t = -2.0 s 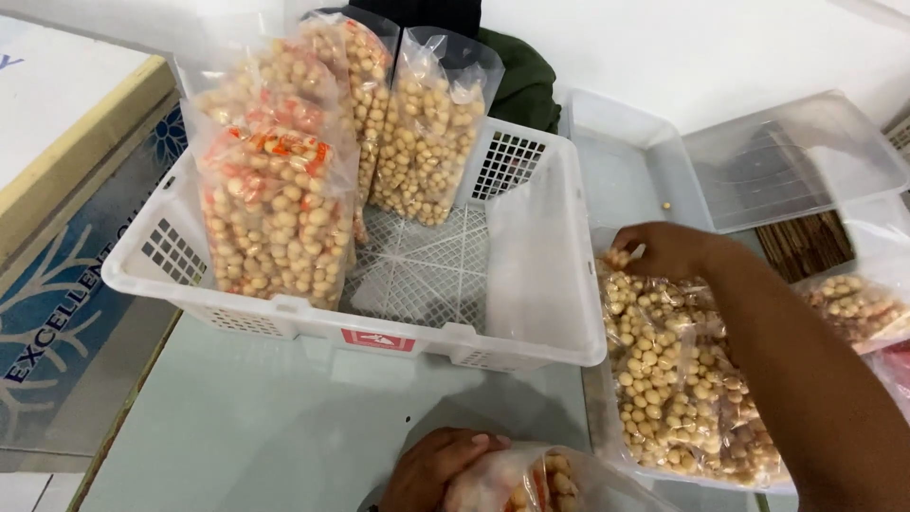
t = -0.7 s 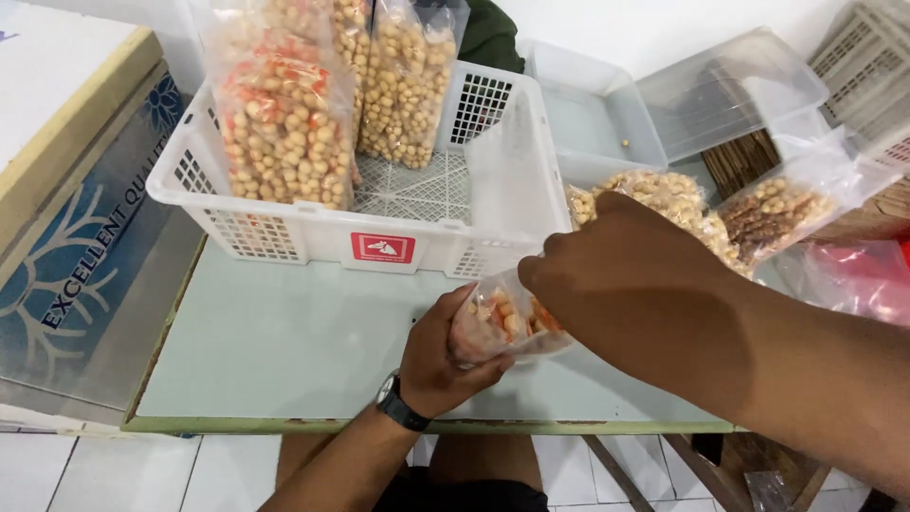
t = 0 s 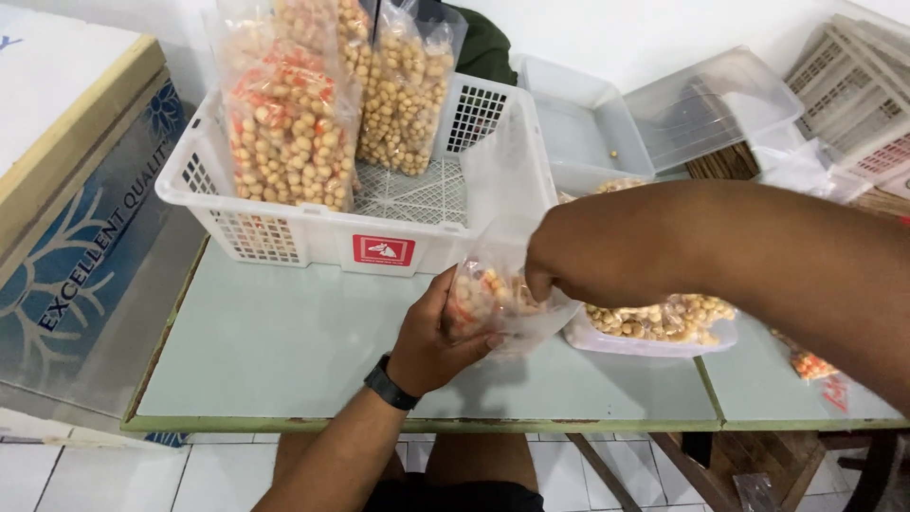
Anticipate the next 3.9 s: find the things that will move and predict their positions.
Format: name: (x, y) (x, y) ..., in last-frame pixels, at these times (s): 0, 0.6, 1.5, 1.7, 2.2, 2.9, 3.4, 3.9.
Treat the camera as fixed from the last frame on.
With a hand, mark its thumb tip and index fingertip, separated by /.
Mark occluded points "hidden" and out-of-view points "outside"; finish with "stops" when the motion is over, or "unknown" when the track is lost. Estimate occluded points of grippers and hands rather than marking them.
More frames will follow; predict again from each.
left hand: (496, 341)/(466, 268) (494, 345)/(466, 276) (505, 354)/(470, 269) stops
right hand: (571, 286)/(576, 316) (566, 310)/(533, 337) (561, 307)/(513, 313) (553, 311)/(534, 332) (532, 275)/(542, 286) (540, 283)/(558, 292) (546, 301)/(550, 318) (543, 313)/(569, 327)

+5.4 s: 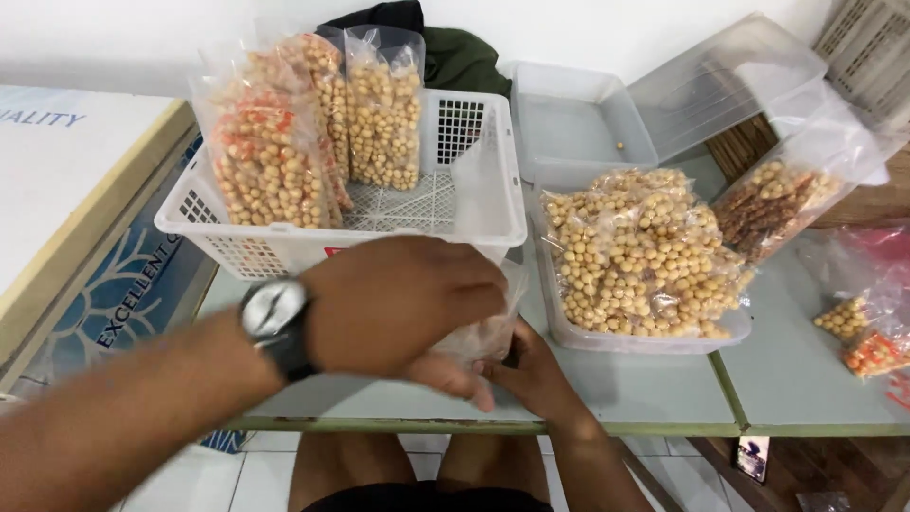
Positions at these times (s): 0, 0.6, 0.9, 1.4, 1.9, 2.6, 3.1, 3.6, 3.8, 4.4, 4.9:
large clear plastic bag partly filled with snack packets: (483, 327) (486, 338) (483, 340) (482, 331) (475, 329) (473, 323) (467, 318) (471, 329) (472, 332) (471, 331) (465, 326)
left hand: (483, 410)/(485, 314) (480, 428)/(449, 361) (454, 418)/(430, 347) (443, 414)/(451, 347) (431, 421)/(405, 333) (434, 416)/(407, 333) (435, 396)/(421, 290) (442, 396)/(468, 333) (454, 411)/(460, 338) (451, 402)/(443, 343) (429, 384)/(446, 327)

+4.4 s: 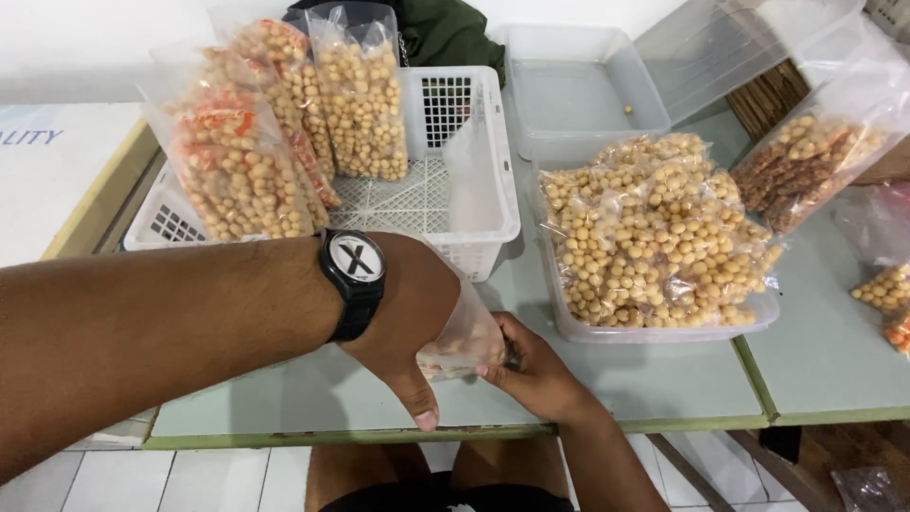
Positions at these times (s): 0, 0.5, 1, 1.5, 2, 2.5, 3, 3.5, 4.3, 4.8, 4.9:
large clear plastic bag partly filled with snack packets: (464, 336) (457, 331) (460, 335) (458, 335) (453, 328) (459, 337) (453, 335) (452, 338) (435, 315) (458, 348) (460, 350)
left hand: (436, 428)/(432, 355) (414, 406)/(434, 336) (423, 413)/(435, 343) (411, 399)/(392, 335) (385, 331)/(435, 313) (404, 366)/(380, 336) (384, 362)/(381, 331) (383, 339)/(425, 331) (332, 308)/(301, 319) (414, 353)/(469, 372) (406, 346)/(454, 368)

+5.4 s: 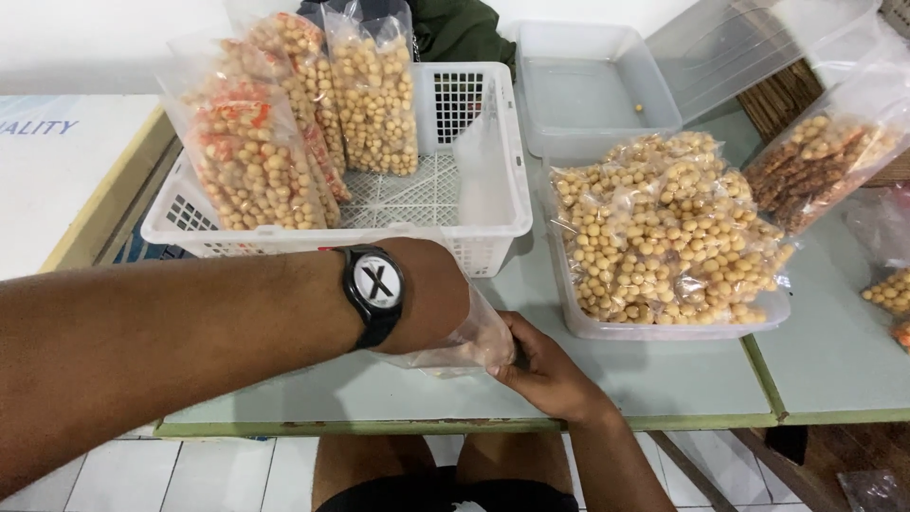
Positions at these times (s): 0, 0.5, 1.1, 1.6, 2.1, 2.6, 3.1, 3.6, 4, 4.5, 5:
large clear plastic bag partly filled with snack packets: (469, 338) (462, 341) (446, 312) (459, 308) (456, 311) (460, 312) (462, 312) (464, 312) (466, 310) (472, 309) (477, 311)
small clear packet of round snacks: hidden hidden hidden hidden (627, 269) (632, 262) (648, 244) hidden hidden hidden hidden
small snack packet with orange print: hidden hidden hidden hidden hidden hidden hidden hidden hidden (767, 212) (593, 241)
left hand: (422, 327)/(417, 328) (455, 342)/(410, 326) (397, 291)/(426, 239) (457, 364)/(424, 287) (453, 367)/(428, 292) (453, 368)/(428, 293) (453, 367)/(431, 295) (458, 367)/(431, 298) (458, 367)/(432, 296) (463, 367)/(434, 300) (462, 362)/(440, 294)
right hand: (489, 363)/(477, 317) (488, 365)/(477, 325) (487, 362)/(476, 318) (495, 359)/(496, 309) (611, 310)/(600, 294) (661, 269)/(664, 249) (667, 234)/(677, 219) (604, 271)/(600, 244) (695, 281)/(690, 221) (807, 199)/(794, 195) (608, 306)/(597, 131)

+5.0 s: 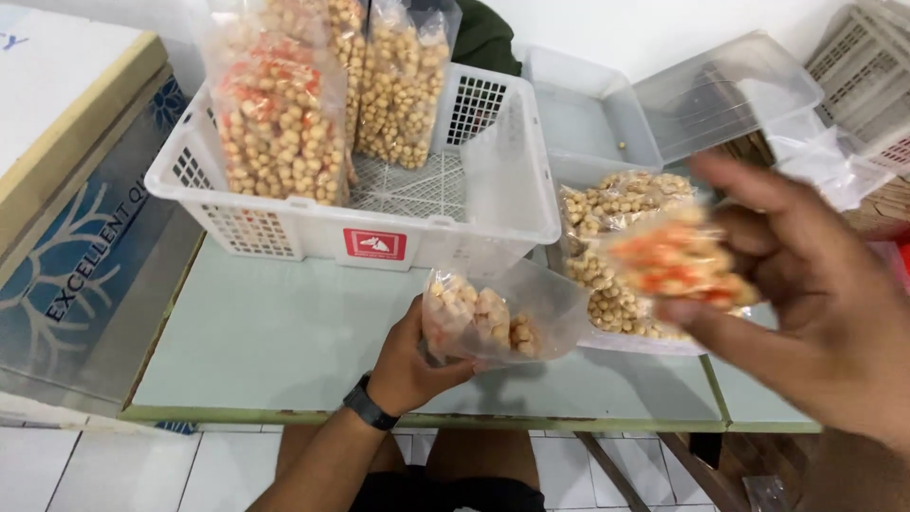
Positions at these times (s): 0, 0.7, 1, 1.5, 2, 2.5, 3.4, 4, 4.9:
large clear plastic bag partly filled with snack packets: (498, 316) (485, 319) (474, 311) (482, 308) (472, 302) (468, 297) (464, 294) (462, 297) (473, 285)
small snack packet with orange print: (677, 265) (525, 332) (518, 332) (508, 331) hidden hidden hidden hidden hidden
left hand: (481, 364)/(459, 295) (479, 368)/(454, 288) (479, 365)/(457, 284) (461, 353)/(464, 280) (450, 349)/(462, 280) (445, 342)/(461, 283) (447, 338)/(457, 289) (458, 350)/(467, 274) (475, 321)/(484, 265)
right hand: (678, 322)/(701, 170) (590, 290)/(554, 298) (546, 339)/(549, 361) (591, 295)/(595, 316) (577, 297)/(565, 309) (569, 320)/(574, 317) (516, 292)/(539, 310) (520, 322)/(550, 328) (547, 308)/(569, 298)

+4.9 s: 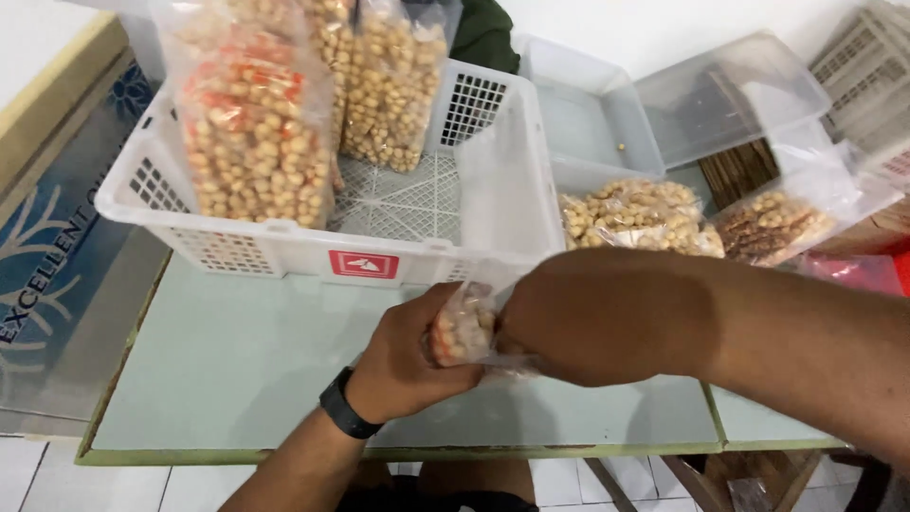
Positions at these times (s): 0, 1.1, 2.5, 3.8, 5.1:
large clear plastic bag partly filled with snack packets: (478, 321) (520, 317) (532, 319) (524, 318) (522, 321)
small snack packet with orange print: hidden hidden (606, 273) (550, 313) hidden
left hand: (480, 363)/(490, 298) (507, 354)/(500, 291) (518, 348)/(509, 273) (519, 363)/(502, 267) (539, 358)/(513, 279)
right hand: (558, 347)/(583, 339) (726, 343)/(721, 314) (636, 282)/(605, 260) (567, 306)/(618, 322) (539, 313)/(541, 310)

